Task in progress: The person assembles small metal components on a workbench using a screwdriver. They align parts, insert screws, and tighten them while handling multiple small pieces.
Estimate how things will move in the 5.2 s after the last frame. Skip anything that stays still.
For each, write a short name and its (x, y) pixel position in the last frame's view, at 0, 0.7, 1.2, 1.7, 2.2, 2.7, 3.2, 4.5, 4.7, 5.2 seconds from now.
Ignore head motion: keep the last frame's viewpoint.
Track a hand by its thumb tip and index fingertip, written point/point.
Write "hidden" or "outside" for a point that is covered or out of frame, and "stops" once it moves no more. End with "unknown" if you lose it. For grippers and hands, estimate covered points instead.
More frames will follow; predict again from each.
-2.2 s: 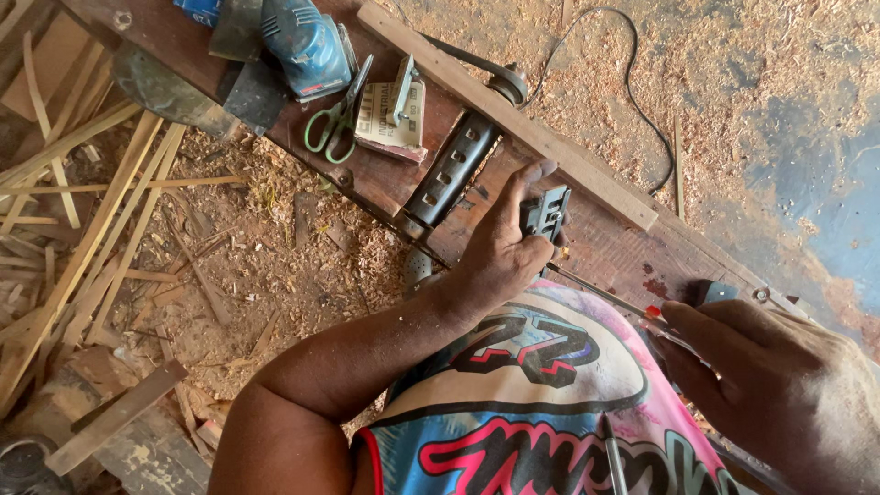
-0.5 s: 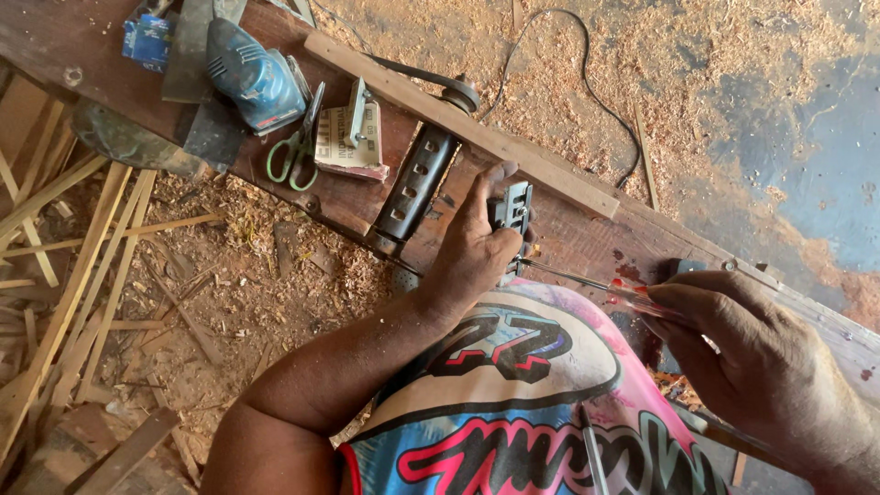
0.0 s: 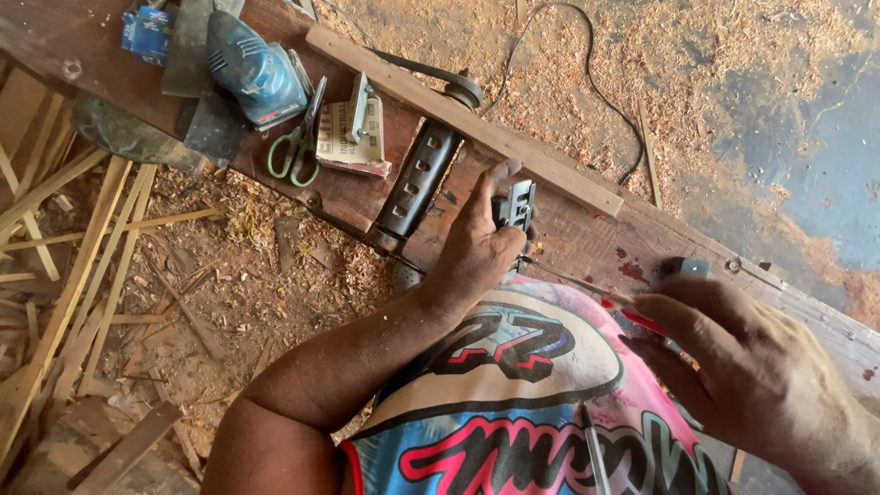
red-handled screwdriver: (612, 297) (579, 292) (575, 287) (574, 281) (564, 278) (562, 265) hidden hidden hidden hidden
black plastic blade-setting jig: (512, 209) (482, 219) (477, 216) (479, 214) (484, 207) (486, 198) (473, 183) (561, 244) (566, 250) (583, 270)
slotted metal planer blade: (523, 205) (491, 221) (486, 217) (488, 217) (492, 210) (494, 200) (483, 182) (580, 245) (579, 251) (596, 271)
left hand: (511, 229)/(514, 164) (489, 230)/(496, 165) (480, 226)/(487, 163) (485, 225)/(491, 165) (486, 216)/(496, 154) (489, 207)/(501, 147) (483, 186)/(481, 139) (551, 232)/(562, 214) (555, 241)/(562, 222) (569, 259)/(571, 236)
right hand: (645, 350)/(641, 304) (603, 341)/(607, 312) (597, 343)/(597, 306) (595, 314)/(610, 304) (586, 304)/(600, 296) (585, 303)/(588, 290) (604, 283)/(605, 272) (570, 303)/(610, 198) (578, 312)/(614, 203) (594, 335)/(635, 224)

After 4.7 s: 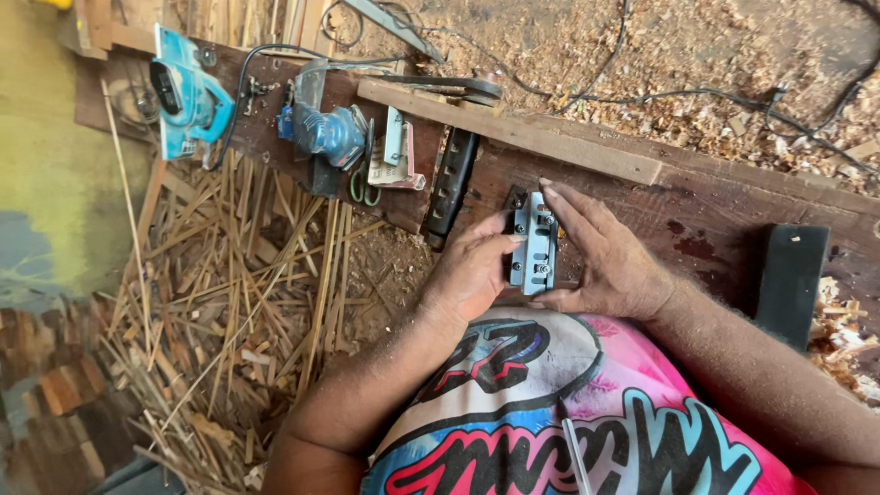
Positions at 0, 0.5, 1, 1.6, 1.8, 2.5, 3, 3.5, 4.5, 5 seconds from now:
black plastic blade-setting jig: (523, 245) (537, 264) (561, 255) (575, 271) (587, 293) (576, 306) (590, 311) (592, 291) (574, 290) (578, 286)
slotted metal planer blade: (540, 243) (555, 264) (578, 258) hidden hidden hidden hidden hidden hidden hidden
left hand: (515, 236)/(534, 213) (525, 253)/(541, 227) (571, 264)/(562, 232) (584, 289)/(580, 258) (579, 306)/(588, 277) (587, 332)/(565, 304) (576, 319)/(573, 314) (579, 302)/(582, 300) (571, 313)/(574, 301) (573, 307)/(575, 285)
right hand: (543, 307)/(553, 190) (558, 331)/(571, 211) (584, 327)/(598, 206) (607, 293)/(613, 255) (620, 311)/(630, 261) (610, 315)/(600, 269) (608, 380)/(602, 226) (599, 381)/(614, 215) (605, 321)/(594, 219) (613, 298)/(599, 228)

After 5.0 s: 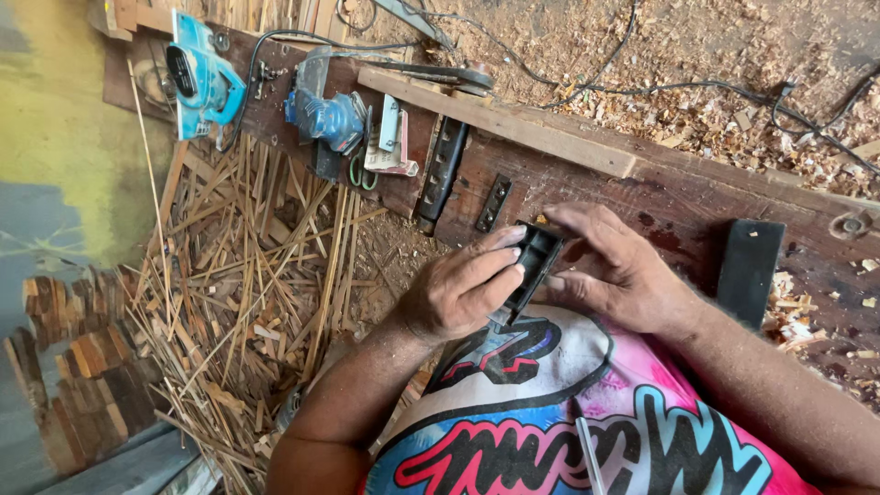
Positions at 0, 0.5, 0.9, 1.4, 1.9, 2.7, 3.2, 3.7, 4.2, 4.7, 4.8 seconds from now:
black plastic blade-setting jig: (528, 268) (525, 256) (517, 251) (507, 250) (504, 253) (499, 256) (524, 257) (528, 252) (542, 250) (552, 243) (552, 243)
slotted metal planer blade: hidden (514, 238) (509, 235) (503, 231) (496, 233) (494, 237) hidden hidden hidden hidden hidden
left hand: (523, 287)/(522, 267) (511, 244)/(517, 236) (490, 236)/(507, 237) (461, 231)/(486, 244) (484, 248)/(488, 242) (479, 260)/(479, 250) (496, 262)/(506, 247) (500, 273)/(508, 247) (510, 287)/(522, 250) stops
right hand: (562, 281)/(551, 216) (549, 252)/(555, 251) (545, 244)/(545, 246) (535, 238)/(533, 241) (530, 241)/(528, 246) (551, 256)/(539, 257) (549, 260)/(535, 227) (548, 239)/(536, 210) (544, 240)/(542, 200) (551, 242)/(549, 195) (550, 242)/(549, 195)

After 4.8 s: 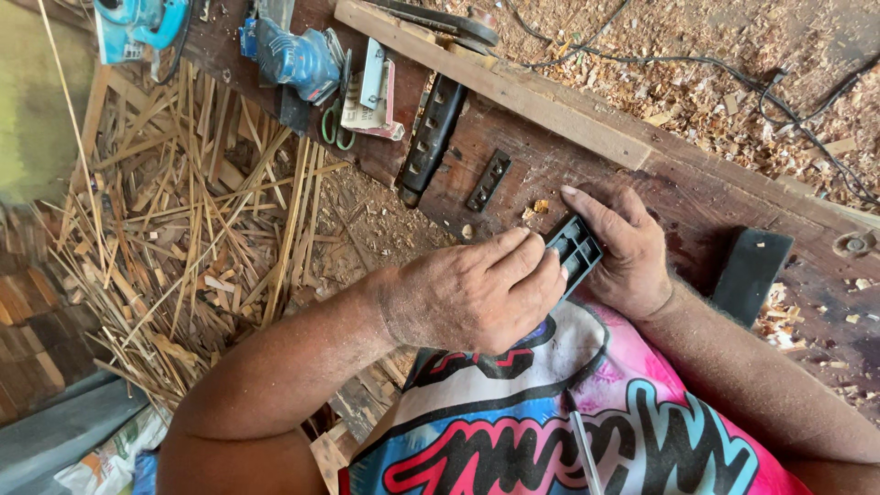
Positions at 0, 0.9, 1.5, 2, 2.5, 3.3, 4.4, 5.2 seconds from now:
black plastic blade-setting jig: (571, 254) (551, 254) (514, 254) (414, 218) (422, 204) (585, 208) (591, 192) (595, 196)
slotted metal planer blade: hidden hidden (515, 245) (524, 189) (507, 195) stops
left hand: (529, 307)/(552, 265) (513, 283)/(531, 255) (492, 238)/(500, 230) (405, 205)/(416, 202) (416, 194)/(427, 186) (599, 196)/(615, 159) (395, 236)/(414, 218) (493, 195)/(494, 147)
right hand: (559, 244)/(567, 195) (553, 254)/(558, 192) (545, 241)/(541, 240) (549, 195)/(548, 195) (542, 220)/(557, 216) (616, 260)/(626, 239) (511, 276)/(524, 272) (555, 229)/(572, 234)

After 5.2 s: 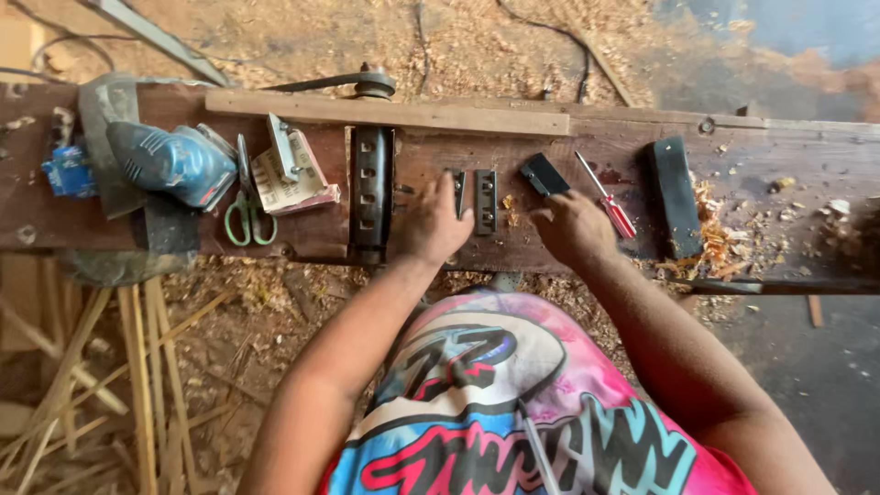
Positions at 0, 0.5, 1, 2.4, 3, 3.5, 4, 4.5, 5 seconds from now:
red-handled screwdriver: (605, 197) (605, 197) (605, 197) (592, 165) (507, 184) (132, 282) (83, 193) outside outside
black plastic blade-setting jig: (545, 177) (541, 178) (547, 178) (547, 178) (492, 194) (103, 268) (27, 183) outside outside
slotted metal planer blade: (485, 202) (485, 202) (482, 198) (435, 281) (306, 348) (179, 443) (96, 481) outside outside
slotted metal planer blade: (455, 193) (446, 176) (424, 223) (413, 293) (307, 354) (197, 443) (120, 487) (27, 486) outside
left hand: (463, 216)/(441, 175) (453, 204)/(455, 150) (429, 204)/(427, 200) (423, 273)/(418, 269) (306, 332)/(311, 319) (184, 442)/(195, 424) (103, 486)/(106, 471) (10, 484)/(17, 468) outside
right hand: (531, 217)/(543, 217) (528, 217)/(535, 206) (479, 212)/(501, 201) (600, 185)/(595, 179) (480, 199)/(505, 200) (122, 278)/(133, 261) (33, 189)/(48, 160) (29, 264)/(45, 260) outside

